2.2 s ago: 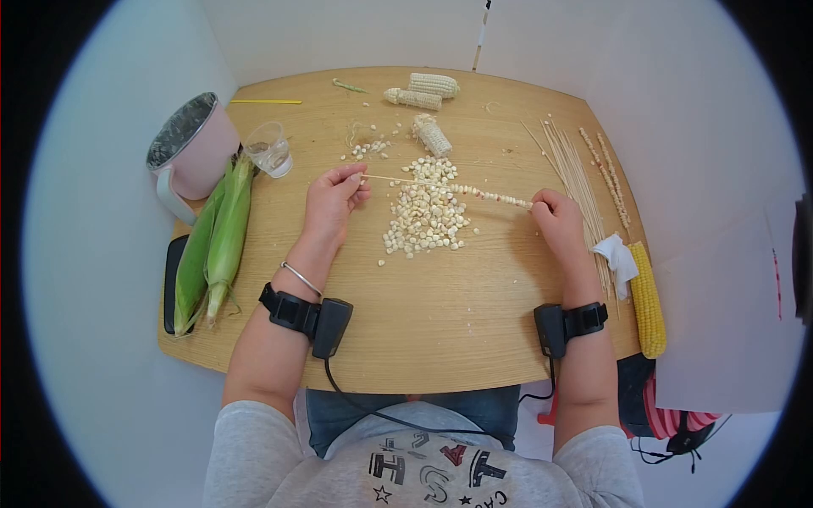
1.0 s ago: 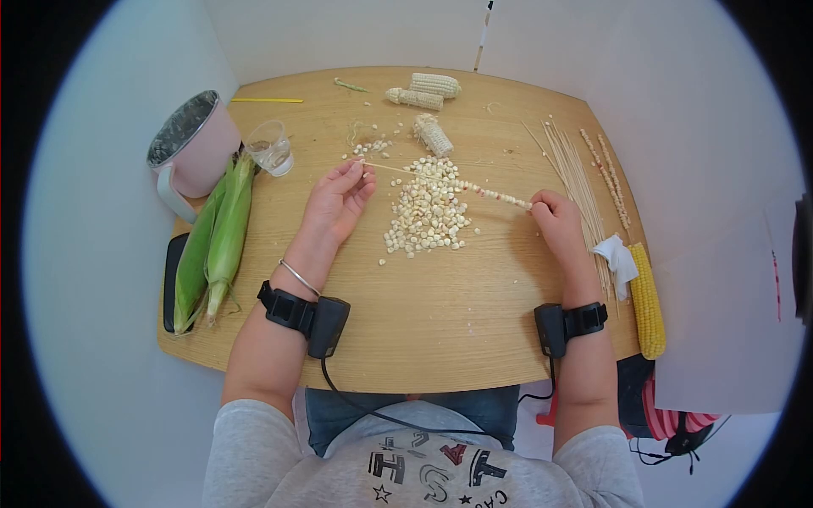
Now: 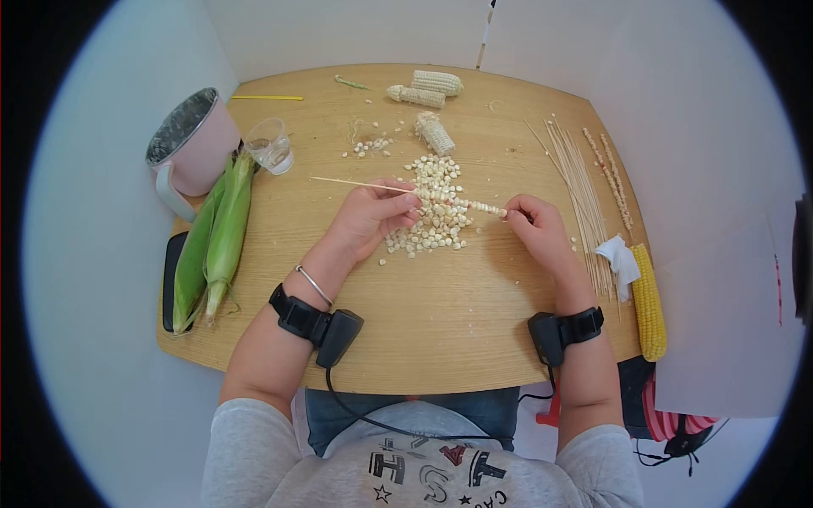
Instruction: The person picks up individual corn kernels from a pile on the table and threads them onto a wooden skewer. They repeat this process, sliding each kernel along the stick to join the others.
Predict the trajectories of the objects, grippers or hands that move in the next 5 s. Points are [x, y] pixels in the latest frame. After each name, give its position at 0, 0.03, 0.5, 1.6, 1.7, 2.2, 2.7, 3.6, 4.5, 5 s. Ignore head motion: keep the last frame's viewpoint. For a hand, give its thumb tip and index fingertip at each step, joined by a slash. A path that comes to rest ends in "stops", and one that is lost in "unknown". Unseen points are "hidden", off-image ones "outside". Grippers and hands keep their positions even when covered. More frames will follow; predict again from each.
wooden skewer with corn kernels: [418, 193] [418, 193] [439, 164] [442, 164] [442, 164] [444, 164] [443, 164] [447, 180] stops
left hand: [410, 196]/[413, 189] [410, 197]/[413, 190] [404, 192]/[402, 184] [398, 212]/[408, 197] [399, 213]/[410, 198] [406, 214]/[413, 206] [407, 207]/[405, 204] [348, 170]/[353, 162] [351, 169]/[355, 162] [354, 168]/[359, 162]
right hand: [511, 215]/[508, 217] [511, 215]/[508, 217] [528, 202]/[522, 205] unknown

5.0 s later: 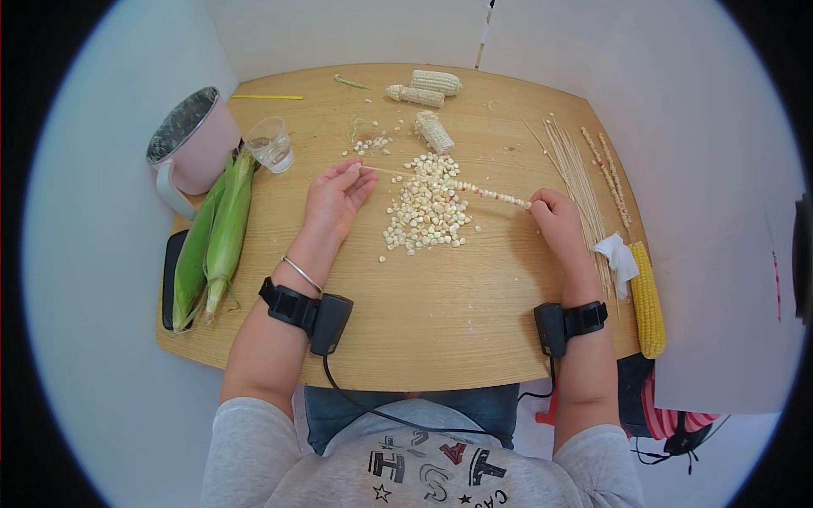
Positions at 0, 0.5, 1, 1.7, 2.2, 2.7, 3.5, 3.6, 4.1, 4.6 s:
wooden skewer with corn kernels: [447, 182] [447, 180] [438, 181] [424, 183] [432, 168] [445, 164] [443, 166] [444, 166] [448, 181] [447, 183]
pale corn kernel: [361, 166] [358, 160] [361, 159] [406, 181] hidden hidden hidden hidden hidden hidden
pale corn kernel: hidden hidden hidden hidden hidden hidden hidden [380, 183] [358, 170] [355, 169]
left hand: [354, 167]/[359, 160] [354, 164]/[358, 158] [355, 164]/[360, 157] [396, 182]/[403, 177] [405, 187]/[408, 181] [393, 203]/[390, 201] [386, 191]/[384, 186] [375, 184]/[378, 176] [354, 174]/[359, 165] [350, 170]/[353, 164]

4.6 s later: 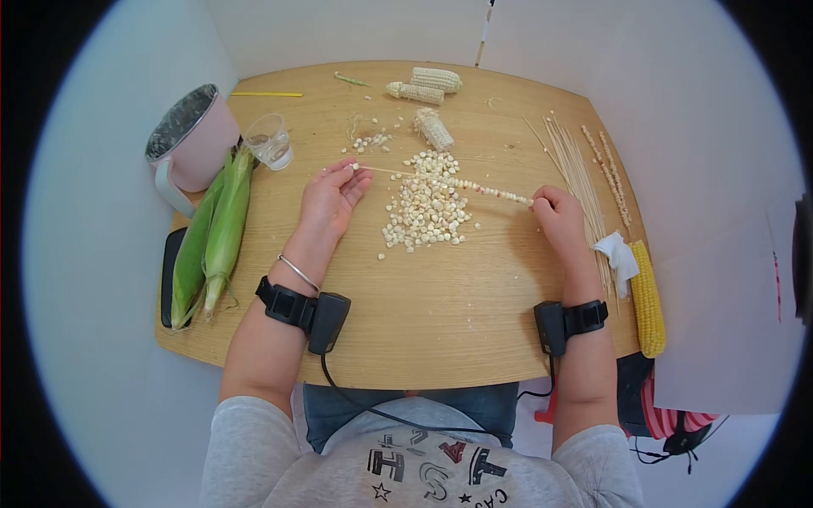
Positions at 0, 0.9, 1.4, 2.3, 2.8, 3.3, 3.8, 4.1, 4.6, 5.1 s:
wooden skewer with corn kernels: [447, 180] [448, 182] [446, 179] [448, 175] [451, 161] stops
pale corn kernel: [354, 166] [355, 163] [355, 160] [378, 169] hidden hidden hidden hidden hidden hidden

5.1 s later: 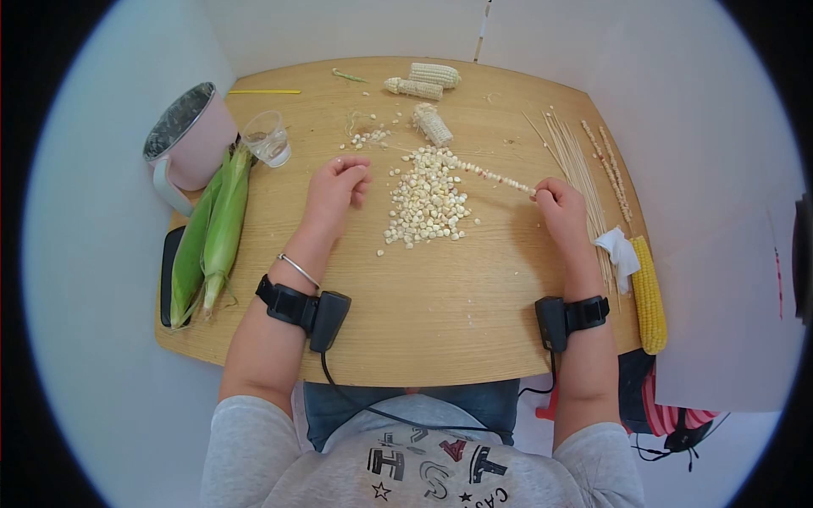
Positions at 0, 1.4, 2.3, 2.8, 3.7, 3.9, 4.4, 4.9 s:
pale corn kernel: hidden [353, 161] [360, 156] [361, 154] [363, 153] [364, 152] [365, 153] [375, 157]
left hand: [365, 174]/[366, 169] [348, 163]/[353, 156] [353, 159]/[359, 152] [356, 157]/[361, 149] unknown

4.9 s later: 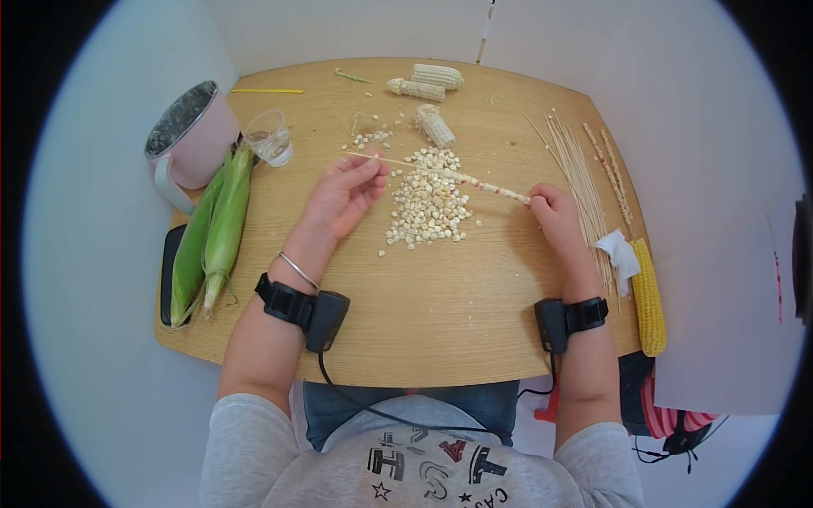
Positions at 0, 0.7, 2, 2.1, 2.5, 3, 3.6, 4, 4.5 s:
wooden skewer with corn kernels: [440, 171] [418, 181] [439, 158] [438, 158] [439, 158] [438, 162] [438, 163] [438, 163] hidden
pale corn kernel: [377, 157] [413, 180] hidden hidden hidden hidden hidden hidden hidden
left hand: [372, 161]/[379, 154] [407, 185]/[413, 177] [421, 205]/[423, 193] [417, 204]/[418, 194] [419, 218]/[429, 207] [425, 226]/[430, 220] [418, 215]/[425, 210] [417, 220]/[427, 212] [423, 224]/[426, 220]
right hand: [533, 201]/[530, 206] [513, 206]/[510, 210] [529, 195]/[523, 197] stops

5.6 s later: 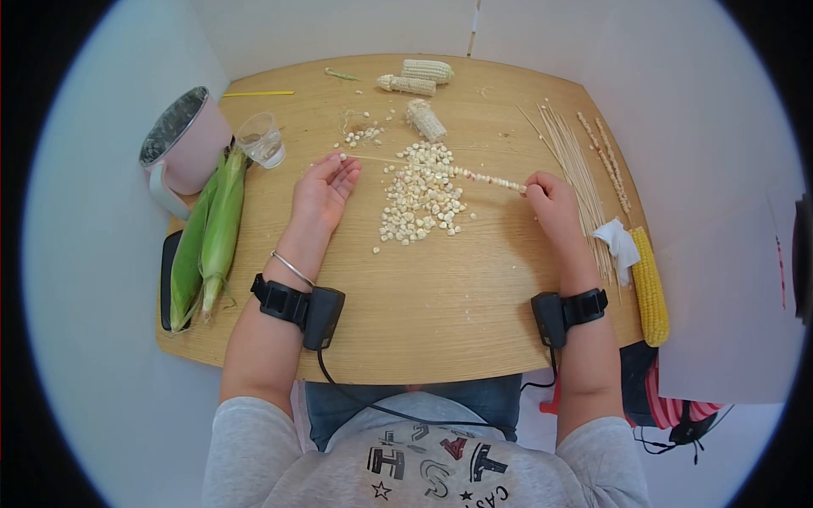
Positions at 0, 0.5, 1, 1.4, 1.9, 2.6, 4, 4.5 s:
wooden skewer with corn kernels: [437, 166] [438, 167] [439, 168] [439, 169] [440, 164] [442, 166] [427, 166] [432, 149]
left hand: [335, 157]/[339, 154] [337, 159]/[339, 154] [339, 160]/[340, 155] [343, 160]/[343, 154] [341, 151]/[346, 148] [347, 152]/[347, 154] [400, 176]/[401, 172] [406, 202]/[421, 186]

